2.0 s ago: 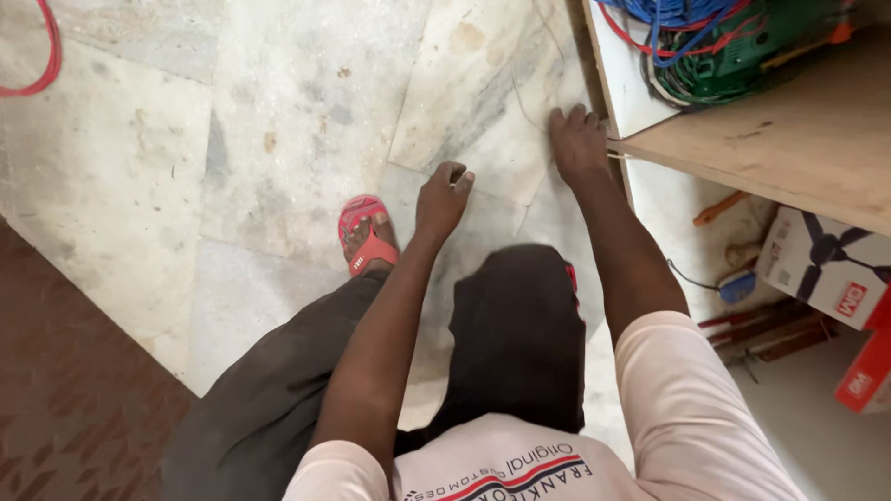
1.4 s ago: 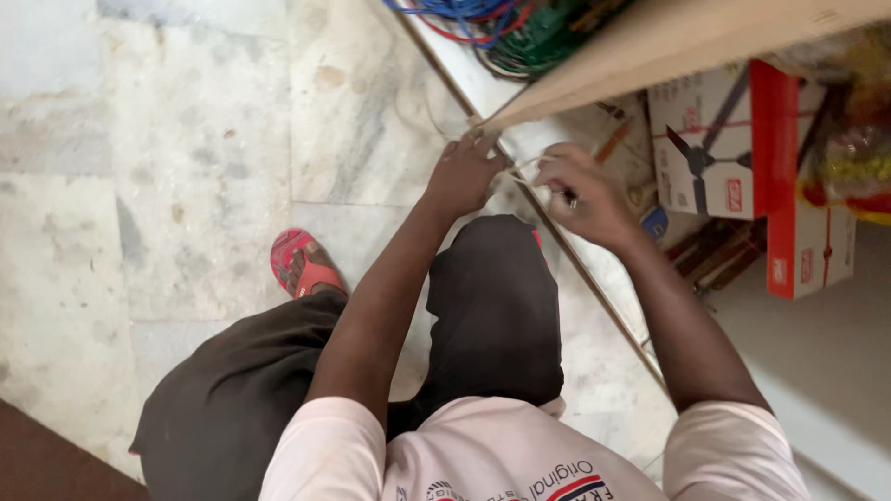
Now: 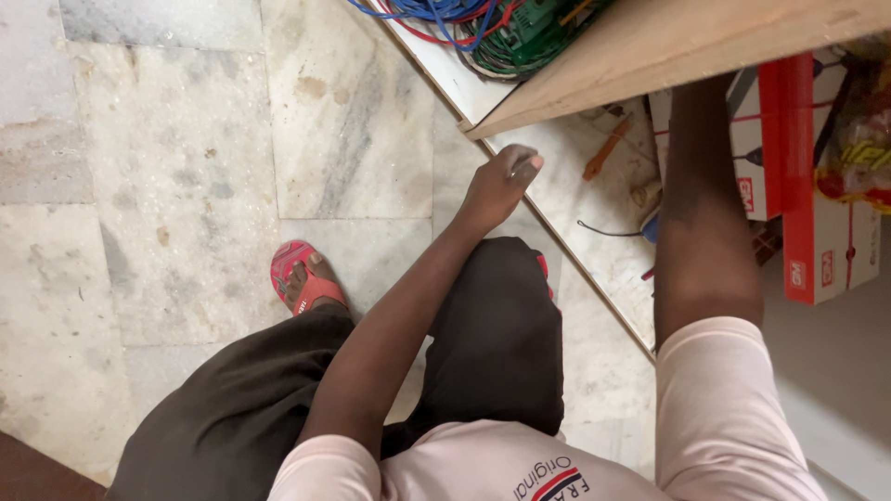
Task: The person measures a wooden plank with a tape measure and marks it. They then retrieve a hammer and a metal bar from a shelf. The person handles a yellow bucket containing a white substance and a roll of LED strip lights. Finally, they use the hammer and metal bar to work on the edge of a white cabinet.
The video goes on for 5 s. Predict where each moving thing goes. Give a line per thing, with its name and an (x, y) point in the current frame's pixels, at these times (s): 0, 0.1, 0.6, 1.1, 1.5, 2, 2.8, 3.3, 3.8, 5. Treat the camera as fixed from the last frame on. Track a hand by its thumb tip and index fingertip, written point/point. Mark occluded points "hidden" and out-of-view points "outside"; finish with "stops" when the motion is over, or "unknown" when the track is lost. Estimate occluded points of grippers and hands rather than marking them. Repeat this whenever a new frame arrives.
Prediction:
left hand: (539, 161)/(531, 155) (525, 166)/(519, 163) (511, 165)/(507, 163) (492, 113)/(499, 107) (460, 95)/(469, 97) (534, 95)/(526, 20) (646, 121)/(652, 40) (679, 84)/(675, 77) (546, 284)/(463, 243) unknown
right hand: (698, 8)/(693, 11) (650, 27)/(647, 32) (622, 50)/(621, 57) (611, 84)/(613, 76) (421, 163)/(420, 119) (509, 72)/(451, 61) (577, 134)/(571, 106) (577, 152)/(580, 135) (373, 321)/(370, 316) unknown

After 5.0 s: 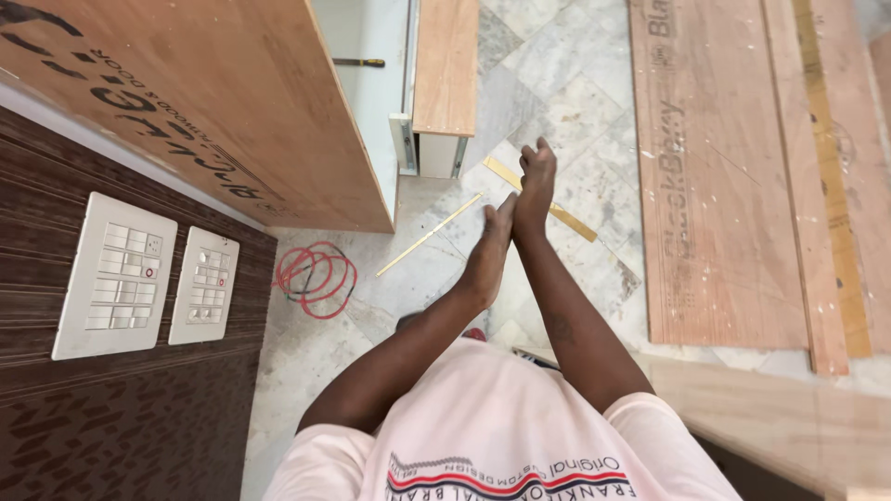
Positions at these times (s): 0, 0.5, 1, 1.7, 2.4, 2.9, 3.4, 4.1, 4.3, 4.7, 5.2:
metal file with black and yellow handle: (355, 61) (355, 61) (355, 61) hidden hidden hidden (385, 39) outside outside outside outside
left hand: (484, 212)/(513, 196) (569, 30)/outside outside outside (414, 27)/(405, 36) (417, 23)/(409, 34) (414, 25)/(409, 33) outside outside outside outside
right hand: (545, 154)/(541, 143) (643, 2)/(572, 2) outside outside (423, 18)/(415, 18) (390, 68)/(388, 66) (374, 41)/(372, 38) outside outside outside outside

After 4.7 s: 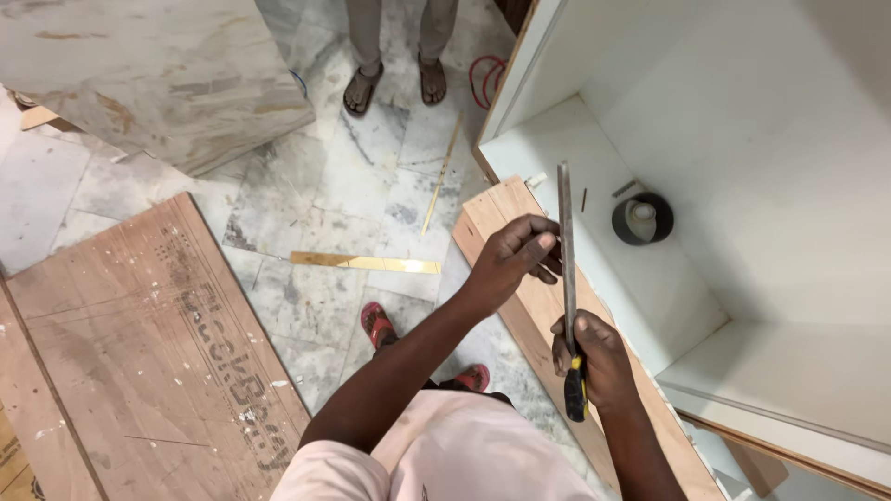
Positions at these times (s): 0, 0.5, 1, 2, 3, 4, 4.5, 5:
metal file with black and yellow handle: (569, 289) (467, 213) (382, 145) outside outside outside outside outside
left hand: (546, 236)/(559, 236) (414, 132)/(461, 134) (299, 63)/(353, 68) outside outside outside outside outside
right hand: (581, 315)/(555, 329) (485, 246)/(465, 259) (399, 179)/(389, 175) outside outside outside outside outside

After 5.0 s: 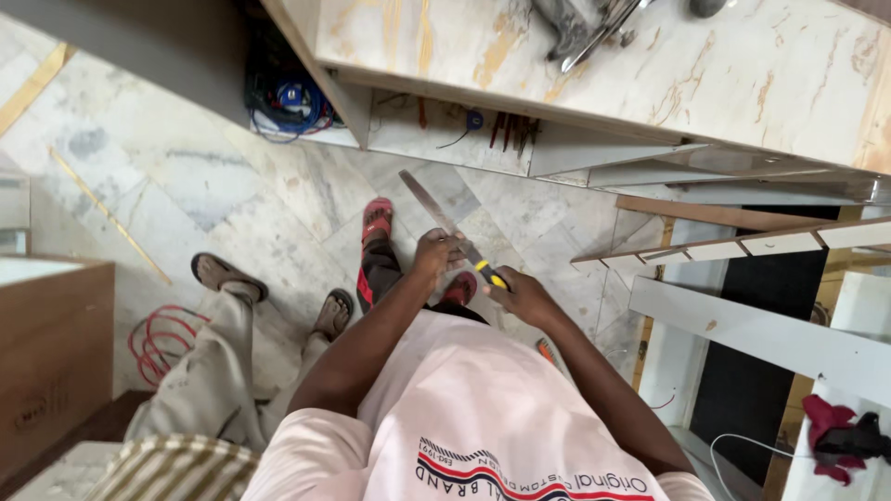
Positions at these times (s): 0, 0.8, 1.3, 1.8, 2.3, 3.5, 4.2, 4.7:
metal file with black and yellow handle: (454, 232) (427, 240) (413, 204) (474, 187) (506, 144) (450, 160) hidden hidden
left hand: (460, 236)/(459, 238) (450, 237)/(452, 235) (445, 225)/(443, 217) (492, 211)/(490, 209) (492, 201)/(495, 202) (473, 233)/(455, 224) (278, 290)/(294, 266) (2, 318)/(22, 267)
right hand: (487, 289)/(496, 284) (462, 289)/(483, 292) (437, 270)/(446, 271) (506, 228)/(505, 232) (514, 167)/(516, 169) (473, 210)/(457, 222) (269, 356)/(232, 293) outside

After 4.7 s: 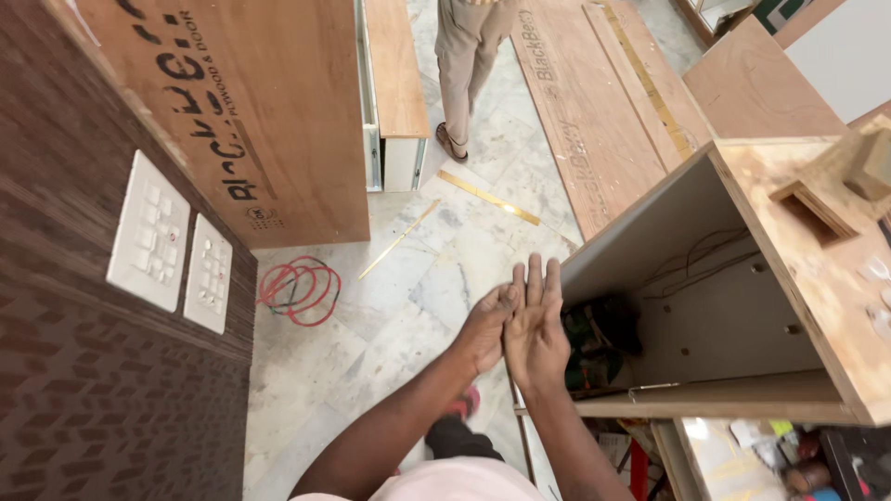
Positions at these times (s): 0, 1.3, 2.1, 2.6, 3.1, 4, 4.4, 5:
left hand: (510, 288)/(526, 285) (543, 13)/(550, 32) (686, 20)/(687, 31) outside outside outside outside outside
right hand: (554, 297)/(552, 259) outside (680, 18)/(665, 28) outside outside outside outside outside

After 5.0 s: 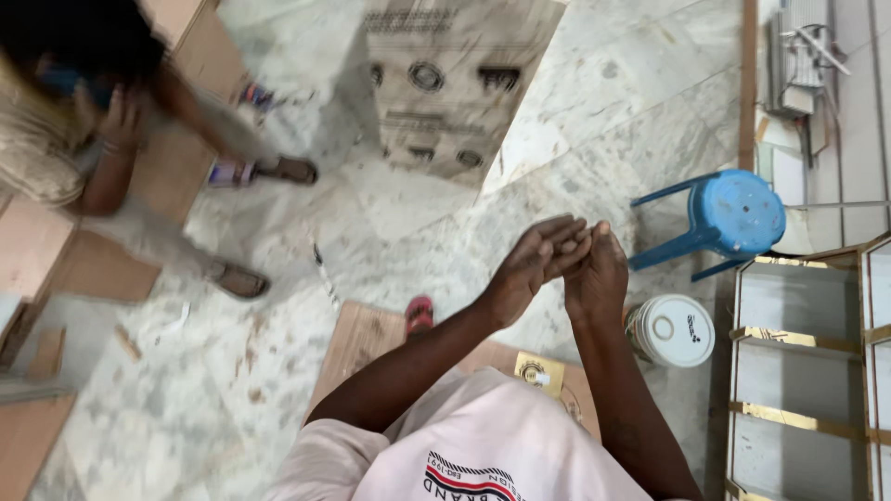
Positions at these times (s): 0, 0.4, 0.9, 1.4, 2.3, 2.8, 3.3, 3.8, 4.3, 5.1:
left hand: (545, 245)/(572, 219) (646, 76)/(662, 76) outside outside outside outside outside outside outside outside
right hand: (610, 228)/(586, 236) (688, 86)/(661, 101) outside outside outside outside outside outside outside outside

